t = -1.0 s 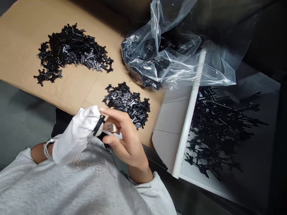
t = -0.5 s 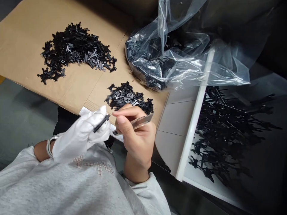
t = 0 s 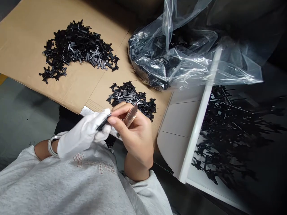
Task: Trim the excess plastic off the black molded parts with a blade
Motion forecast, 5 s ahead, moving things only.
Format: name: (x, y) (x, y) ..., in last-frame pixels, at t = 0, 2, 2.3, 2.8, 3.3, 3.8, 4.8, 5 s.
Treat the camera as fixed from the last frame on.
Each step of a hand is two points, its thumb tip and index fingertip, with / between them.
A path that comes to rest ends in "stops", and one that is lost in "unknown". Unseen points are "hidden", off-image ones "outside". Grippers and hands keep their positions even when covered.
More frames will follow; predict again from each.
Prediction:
metal trimming blade: (129, 118) (120, 129) (153, 134) (153, 141) (153, 142) (158, 148) (156, 149) (155, 148)
handful of black molded parts: hidden hidden hidden hidden (129, 96) (137, 89) outside hidden
right hand: (98, 116)/(110, 122) (116, 131)/(115, 119) (150, 134)/(144, 126) (153, 141)/(145, 134) (149, 140)/(143, 132) (154, 143)/(145, 133) (155, 143)/(143, 134) (154, 144)/(142, 134)

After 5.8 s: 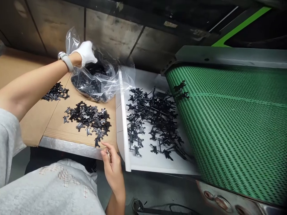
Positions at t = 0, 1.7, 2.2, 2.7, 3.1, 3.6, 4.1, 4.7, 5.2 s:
metal trimming blade: (109, 154) (113, 159) (114, 160) (113, 162) (115, 167) (113, 166) (113, 167) (114, 166) (116, 165)
handful of black molded parts: hidden hidden hidden hidden hidden hidden (100, 115) (103, 50) (97, 49)
right hand: (103, 148)/(98, 144) (108, 154)/(104, 150) (108, 154)/(103, 150) (107, 154)/(103, 151) (109, 158)/(104, 153) (105, 157)/(101, 153) (105, 158)/(102, 153) (107, 158)/(103, 154) (109, 157)/(104, 153)

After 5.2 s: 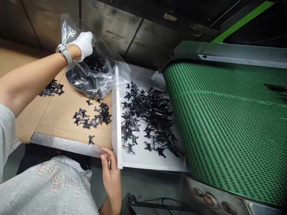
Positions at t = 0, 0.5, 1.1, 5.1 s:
left hand: (96, 48)/(92, 44) (110, 117)/(108, 109) (96, 121)/(98, 110) unknown

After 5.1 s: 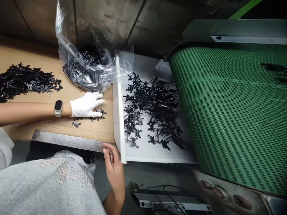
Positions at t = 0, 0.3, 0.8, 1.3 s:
handful of black molded parts: (93, 116) (100, 113) (88, 114) (85, 121)

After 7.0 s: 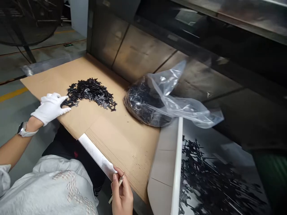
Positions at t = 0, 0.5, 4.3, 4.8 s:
metal trimming blade: (119, 182) (109, 174) (101, 167) (102, 169)
left hand: (69, 107)/(67, 98) (69, 104)/(68, 107) unknown
right hand: (115, 174)/(110, 169) (104, 168)/(100, 163) (83, 172)/(96, 159) (83, 168)/(93, 155)

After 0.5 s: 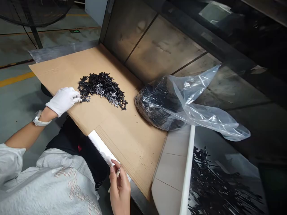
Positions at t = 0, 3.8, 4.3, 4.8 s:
metal trimming blade: (117, 174) (129, 176) (129, 179) (131, 164)
right hand: (113, 167)/(108, 161) (108, 180)/(124, 167) (106, 174)/(120, 163) (121, 163)/(132, 156)

